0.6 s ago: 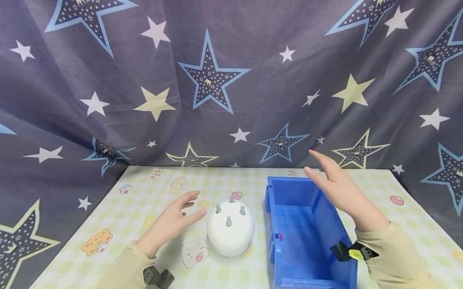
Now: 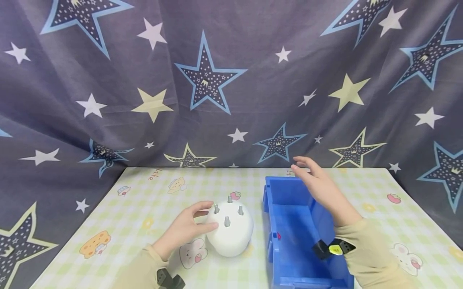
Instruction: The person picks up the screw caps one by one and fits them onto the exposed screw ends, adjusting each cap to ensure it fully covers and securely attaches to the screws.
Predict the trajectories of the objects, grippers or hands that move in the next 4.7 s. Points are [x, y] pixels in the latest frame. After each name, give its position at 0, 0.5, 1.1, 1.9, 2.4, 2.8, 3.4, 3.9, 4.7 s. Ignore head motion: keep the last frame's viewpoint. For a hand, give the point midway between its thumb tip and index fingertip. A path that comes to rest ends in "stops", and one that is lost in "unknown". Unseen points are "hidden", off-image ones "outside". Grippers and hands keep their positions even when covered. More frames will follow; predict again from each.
right hand: [287, 161] [285, 160] [273, 180] [270, 202] [269, 208] [267, 209] [266, 212] stops

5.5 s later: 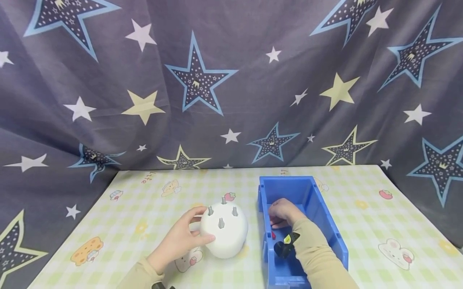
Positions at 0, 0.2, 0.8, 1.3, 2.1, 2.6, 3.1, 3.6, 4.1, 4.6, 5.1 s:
red screw cap: hidden hidden hidden [271, 202] [271, 183] [263, 175] [248, 175] [230, 172] [221, 182] [222, 194] [223, 194]
right hand: [263, 213] [263, 213] [261, 209] [264, 200] [263, 183] [257, 176] [243, 176] [225, 172] [217, 182] [217, 194] [220, 196]

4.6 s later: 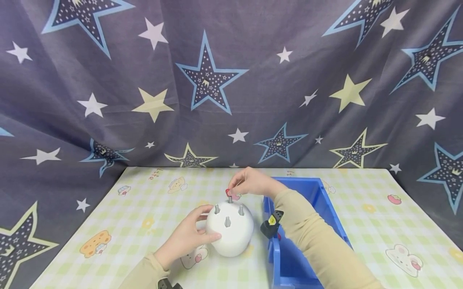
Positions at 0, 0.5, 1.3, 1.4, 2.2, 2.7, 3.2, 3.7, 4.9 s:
right hand: [224, 193] [227, 195] [228, 196] [228, 196] [228, 199] [227, 199] [226, 198] [227, 190] [255, 165]

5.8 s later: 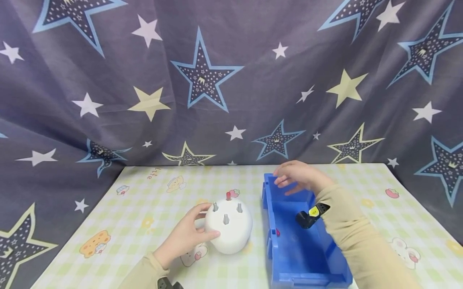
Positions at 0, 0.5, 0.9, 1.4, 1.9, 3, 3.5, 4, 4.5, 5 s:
right hand: [268, 175] [267, 190] [266, 198] [267, 209] [271, 218] [272, 226] [271, 229] [271, 230] [271, 228] [271, 223]

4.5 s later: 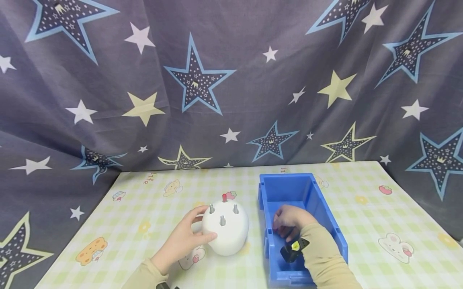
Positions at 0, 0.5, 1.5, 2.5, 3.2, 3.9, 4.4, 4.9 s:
red screw cap: hidden hidden [276, 198] [275, 191] [267, 181] [258, 169] [249, 174] [249, 176]
right hand: [267, 228] [267, 224] [269, 199] [269, 185] [261, 176] [252, 169] [243, 175] [244, 178]

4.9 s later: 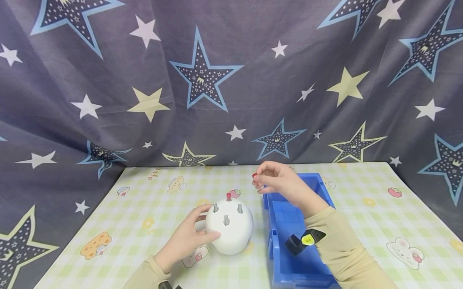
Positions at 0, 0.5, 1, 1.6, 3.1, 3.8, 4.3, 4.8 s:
red screw cap: [255, 176] [256, 176] [257, 178] [257, 178] [241, 194] [239, 200] [239, 203] [238, 205]
right hand: [249, 178] [249, 178] [248, 180] [249, 180] [236, 195] [233, 201] [234, 203] [234, 206]

